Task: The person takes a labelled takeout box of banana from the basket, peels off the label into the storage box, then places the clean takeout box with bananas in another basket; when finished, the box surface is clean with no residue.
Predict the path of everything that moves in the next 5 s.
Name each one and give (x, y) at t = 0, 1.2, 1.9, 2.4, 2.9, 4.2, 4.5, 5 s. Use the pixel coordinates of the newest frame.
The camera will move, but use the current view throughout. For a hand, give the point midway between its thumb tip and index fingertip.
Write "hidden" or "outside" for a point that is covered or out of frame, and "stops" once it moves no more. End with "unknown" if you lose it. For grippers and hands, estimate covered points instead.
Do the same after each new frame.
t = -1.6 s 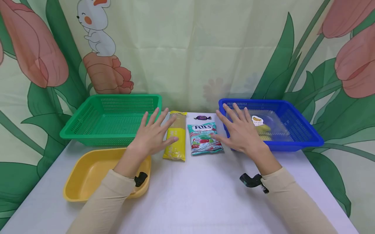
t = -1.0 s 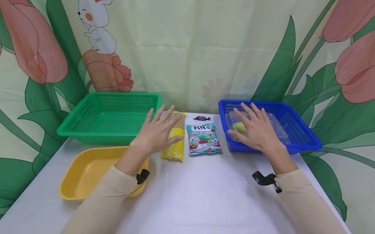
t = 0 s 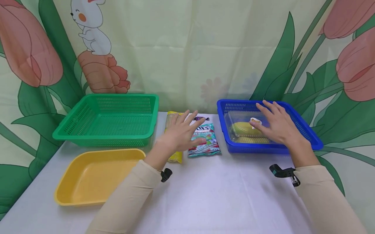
clear plastic takeout box of bananas: (252, 129) (252, 129) (256, 127) (256, 127) (258, 125) (267, 120) (263, 121) (253, 129)
white banana sticker label: (255, 123) (255, 123) (256, 123) (256, 121) (256, 120) (265, 110) (260, 111) (248, 117)
right hand: (257, 113) (272, 114) (275, 116) (279, 116) (281, 114) (297, 101) (292, 101) (282, 106)

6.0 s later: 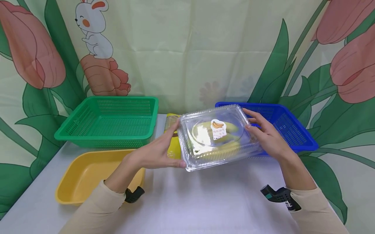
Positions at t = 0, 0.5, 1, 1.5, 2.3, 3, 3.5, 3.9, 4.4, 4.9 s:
clear plastic takeout box of bananas: (218, 137) (208, 141) (201, 149) (192, 160) (188, 169) (188, 175) stops
white banana sticker label: (219, 129) (209, 133) (201, 140) (193, 151) (190, 161) (190, 166) stops
left hand: (185, 141) (176, 142) (170, 146) (161, 153) (160, 162) (160, 168) (160, 170) (164, 173) (166, 172) (174, 168)
right hand: (247, 117) (238, 124) (230, 136) (224, 157) (221, 166) (222, 170) (218, 163) (210, 164) (207, 171) (206, 171)

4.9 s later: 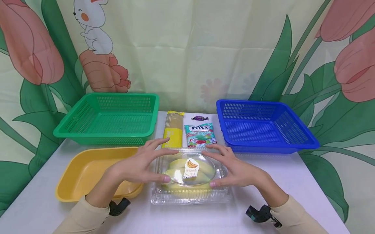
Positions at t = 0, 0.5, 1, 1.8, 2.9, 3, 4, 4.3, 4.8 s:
white banana sticker label: (191, 168) (191, 168) (191, 168) (192, 169) hidden hidden (155, 152) (149, 155) (137, 160)
left hand: (175, 167) (184, 170) (190, 178) (195, 178) (188, 161) (187, 160) (150, 160) (143, 162) (132, 168)

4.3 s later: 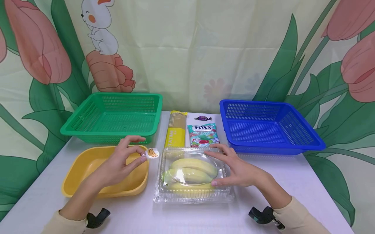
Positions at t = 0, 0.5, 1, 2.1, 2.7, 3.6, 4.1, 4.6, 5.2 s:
white banana sticker label: (152, 153) (140, 159) (133, 161) (120, 167) stops
left hand: (146, 161) (136, 166) (128, 167) (119, 174) (121, 173) (121, 172) (119, 172) (119, 165) (139, 161)

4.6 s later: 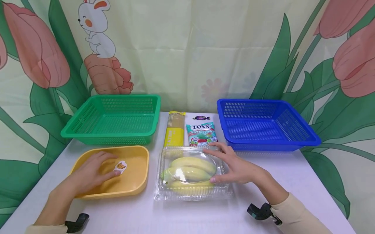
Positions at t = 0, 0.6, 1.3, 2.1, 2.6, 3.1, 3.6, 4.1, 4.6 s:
clear plastic takeout box of bananas: (192, 174) (192, 174) (192, 174) (192, 175) (194, 176) (193, 171) (191, 158) (180, 145) (164, 137)
left hand: (120, 165) (139, 161) (166, 168) (171, 181) (173, 181) (173, 177) (168, 164) (156, 150) (142, 141)

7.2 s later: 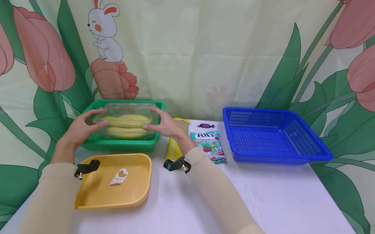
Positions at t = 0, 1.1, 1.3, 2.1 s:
clear plastic takeout box of bananas: (125, 122) (129, 127) stops
left hand: (106, 117) (111, 129) (111, 130) (129, 129)
right hand: (147, 117) (146, 129) (147, 128) (157, 135)

